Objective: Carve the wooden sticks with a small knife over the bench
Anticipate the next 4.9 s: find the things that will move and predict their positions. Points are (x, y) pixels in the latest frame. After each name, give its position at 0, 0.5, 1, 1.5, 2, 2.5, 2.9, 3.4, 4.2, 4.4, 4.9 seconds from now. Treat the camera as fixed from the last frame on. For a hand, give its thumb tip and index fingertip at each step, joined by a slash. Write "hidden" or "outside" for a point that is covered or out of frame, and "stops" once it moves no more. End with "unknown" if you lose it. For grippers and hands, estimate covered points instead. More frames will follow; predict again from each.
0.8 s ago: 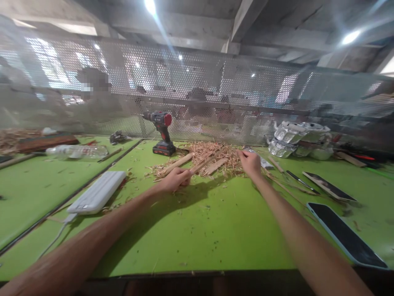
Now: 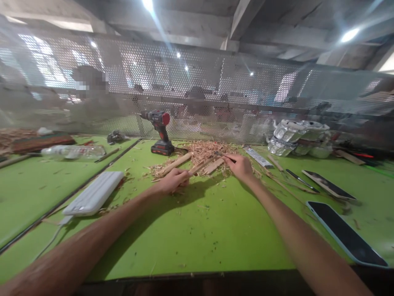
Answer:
flat wooden stick with a pointed end: (196, 169) (197, 169) (198, 170) (198, 176) (195, 176) (198, 179) (199, 180) (201, 184) (199, 170) (198, 169) (200, 173)
small carving knife: (223, 155) (233, 154) (237, 147) (232, 148) (224, 153) (214, 164) (216, 164) (217, 163) (219, 161) (213, 159) (213, 160)
right hand: (223, 158)/(221, 158) (230, 154)/(229, 156) (237, 146)/(233, 156) (223, 151)/(229, 159) (220, 156)/(222, 159) (216, 168)/(216, 168) (222, 163)/(220, 166) (240, 165)/(235, 166) (218, 163)/(216, 164) (214, 162)/(210, 162) (217, 162)/(212, 160)

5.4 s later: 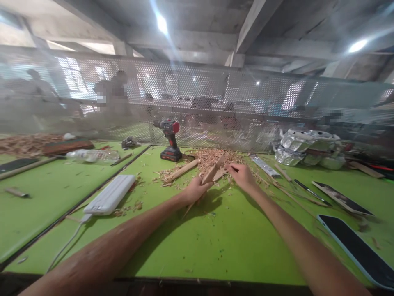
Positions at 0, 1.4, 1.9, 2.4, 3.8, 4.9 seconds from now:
small carving knife: (228, 165) (217, 173) (220, 169) (218, 169) (230, 162) (252, 154)
right hand: (225, 165)/(223, 168) (216, 173)/(215, 179) (218, 169)/(221, 176) (218, 170)/(221, 176) (228, 162)/(231, 170) (246, 152)/(248, 163)

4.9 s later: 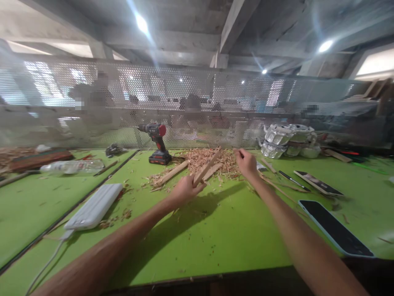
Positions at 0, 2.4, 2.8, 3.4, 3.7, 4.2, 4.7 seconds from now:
flat wooden stick with a pointed end: (199, 176) (185, 172) stops
small carving knife: (237, 151) (218, 166) (216, 168) (209, 174) (208, 175) (210, 175) (213, 172)
left hand: (206, 185)/(202, 188) (193, 175)/(193, 175) (194, 177)/(191, 180) (195, 180)/(185, 186) stops
right hand: (232, 149)/(235, 160) (218, 170)/(216, 171) (217, 171)/(215, 174) (213, 175)/(210, 176) (212, 177)/(207, 174) (214, 178)/(207, 175) (214, 174)/(210, 172)

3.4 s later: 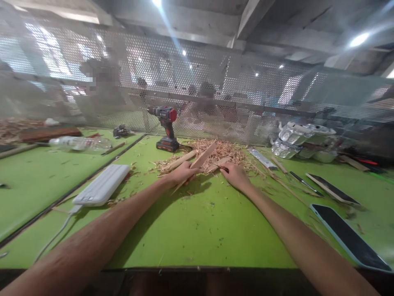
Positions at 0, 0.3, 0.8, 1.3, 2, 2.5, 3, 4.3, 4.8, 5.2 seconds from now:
small carving knife: (218, 166) (217, 167) (219, 167) (223, 165) (213, 159) (210, 163) (209, 162) (215, 164) stops
left hand: (205, 170)/(194, 175) (205, 170)/(194, 176) (205, 170)/(194, 176) (205, 170)/(193, 176) (206, 172)/(195, 177) (205, 172)/(195, 177) (205, 173)/(197, 176) (207, 172)/(196, 181) (209, 174)/(203, 181) (209, 176)/(198, 182)
right hand: (222, 168)/(219, 168) (221, 170)/(216, 166) (223, 171)/(216, 167) (223, 167)/(219, 164) (216, 164)/(212, 159) (214, 165)/(210, 161) (216, 165)/(212, 161) (218, 166)/(216, 167) (214, 166)/(216, 174) (216, 166)/(217, 170)

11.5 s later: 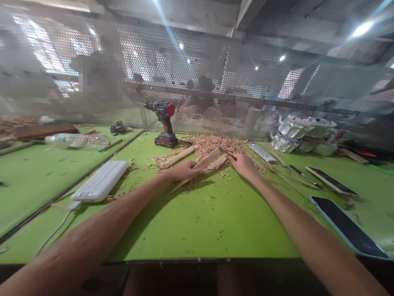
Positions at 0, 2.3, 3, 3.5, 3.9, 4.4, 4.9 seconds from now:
small carving knife: (227, 154) (217, 161) (218, 162) (217, 163) (220, 162) stops
right hand: (226, 156)/(228, 164) (218, 161)/(217, 167) (218, 162)/(220, 172) (218, 162)/(221, 172) (219, 161)/(225, 173) stops

